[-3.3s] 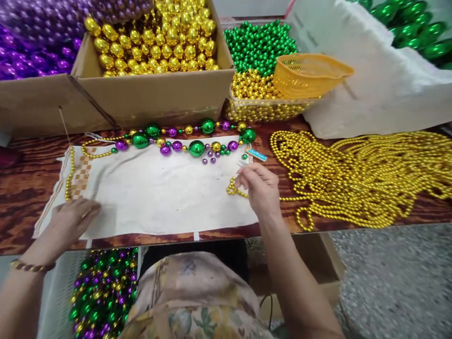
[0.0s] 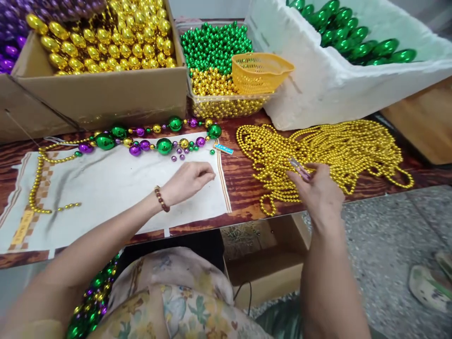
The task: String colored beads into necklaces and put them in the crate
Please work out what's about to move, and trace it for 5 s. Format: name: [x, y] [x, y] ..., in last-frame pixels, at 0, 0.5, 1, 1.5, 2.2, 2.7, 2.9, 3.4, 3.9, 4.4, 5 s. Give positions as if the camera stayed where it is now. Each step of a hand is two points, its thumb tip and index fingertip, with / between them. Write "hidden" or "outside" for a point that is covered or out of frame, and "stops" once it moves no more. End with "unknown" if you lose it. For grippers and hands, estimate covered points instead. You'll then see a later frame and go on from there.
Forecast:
pink-handled thread snips: [300, 169] [215, 177] [212, 176] [187, 177] [156, 180] [200, 161] [208, 157] [208, 162] stops
short gold bead strand on thread: [34, 190] [36, 186] [7, 193] outside outside outside outside outside outside [30, 176] [43, 175]
long gold bead strand: [277, 184] [243, 184] stops
left hand: [211, 174]/[210, 181] [204, 175]/[204, 182] [197, 170]/[199, 176] [161, 193]/[165, 185] [140, 183]/[141, 184] [140, 185]/[143, 185] [142, 183]/[145, 187] [139, 182]/[142, 186] [143, 182]/[143, 187] [167, 196]/[168, 202] [149, 191]/[150, 195]
right hand: [288, 171]/[297, 169] [221, 183]/[223, 177] [210, 184]/[212, 182] unknown

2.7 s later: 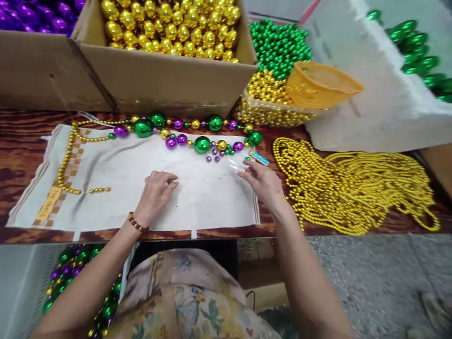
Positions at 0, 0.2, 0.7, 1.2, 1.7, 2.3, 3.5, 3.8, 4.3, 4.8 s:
short gold bead strand on thread: [63, 169] [68, 167] [70, 169] [81, 173] [117, 164] [113, 162] [93, 159] [46, 97] [35, 125] [40, 132]
left hand: [177, 182]/[179, 183] [183, 182]/[185, 186] [183, 182]/[185, 186] [195, 185]/[191, 189] [216, 203]/[214, 209] [191, 192]/[189, 196] [172, 177]/[172, 182] [100, 141]/[99, 143] [16, 155]/[3, 172] unknown
right hand: [239, 171]/[239, 165] [247, 169]/[248, 165] [201, 181]/[197, 175] [235, 206]/[237, 213] [221, 198]/[216, 192] [197, 175]/[195, 178] [251, 176]/[248, 186] unknown

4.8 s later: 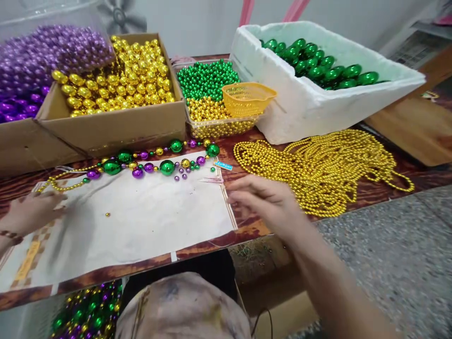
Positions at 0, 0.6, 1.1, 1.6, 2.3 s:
short gold bead strand on thread: [21, 193] [24, 202] stops
long beading needle: hidden hidden [243, 153] [179, 204] [170, 206]
right hand: [235, 194]/[234, 194] [227, 220]/[225, 226] [227, 204]/[224, 210] [187, 209]/[184, 213] [179, 210]/[176, 216]

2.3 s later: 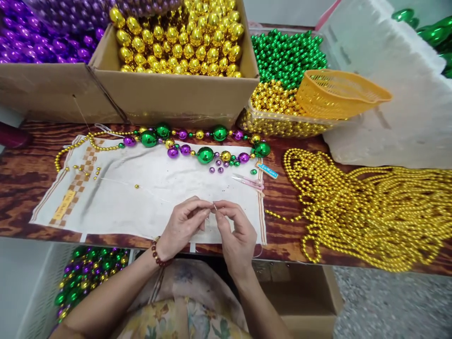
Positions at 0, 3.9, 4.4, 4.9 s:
short gold bead strand on thread: [62, 153] [71, 157] [66, 150] [87, 162]
long beading needle: [215, 207] hidden hidden [297, 247]
left hand: [212, 210]/[215, 210] [64, 168]/[61, 169] [56, 156]/[54, 156] [73, 178]/[69, 174]

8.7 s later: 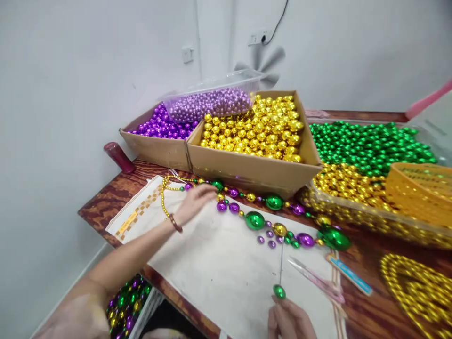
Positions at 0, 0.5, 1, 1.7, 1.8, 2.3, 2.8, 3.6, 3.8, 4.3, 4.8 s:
long beading needle: hidden hidden [238, 241] [243, 262] [241, 262] [239, 259] [242, 258] [251, 251] [265, 255] [293, 285] [277, 274]
small green bead: hidden hidden [241, 265] [248, 294] [246, 295] [243, 290] [243, 279] [250, 275] [257, 284] [282, 320] [272, 314]
large purple bead: hidden hidden [209, 171] [240, 222] [239, 218] [235, 218] [240, 232] [252, 254] [260, 269] [286, 305] [274, 299]
left hand: [216, 194]/[219, 191] [191, 120]/[189, 120] [205, 163]/[211, 159] [237, 221]/[240, 211] [236, 216]/[239, 209] [232, 214]/[235, 208] [239, 231]/[240, 222] [253, 256]/[255, 242] [263, 278]/[266, 261] [271, 249]/[275, 248] [271, 246]/[274, 246]

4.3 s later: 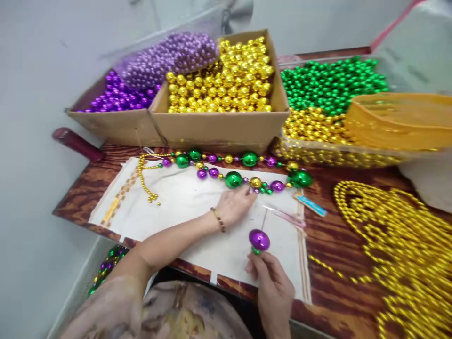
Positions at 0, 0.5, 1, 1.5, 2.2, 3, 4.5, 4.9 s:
long beading needle: [264, 223] [252, 218] [264, 225] [266, 227] [265, 206] [261, 189] hidden hidden
small green bead: [256, 250] [249, 249] [259, 256] [262, 259] [270, 249] [253, 225] hidden hidden
large purple bead: [259, 239] [250, 238] [261, 245] [263, 246] [267, 228] [259, 210] hidden hidden
small gold bead: hidden hidden hidden hidden [268, 175] [263, 195] hidden hidden
left hand: [247, 199]/[250, 198] [247, 198]/[250, 196] [308, 157]/[303, 157] [311, 121]/[315, 122] [268, 170]/[270, 171] [272, 190]/[271, 192] [169, 205]/[173, 207] [185, 204]/[189, 200]
right hand: [251, 252]/[250, 257] [251, 255]/[247, 259] [260, 260]/[254, 267] [267, 263]/[255, 269] [272, 259]/[265, 265] [257, 232]/[250, 235] unknown

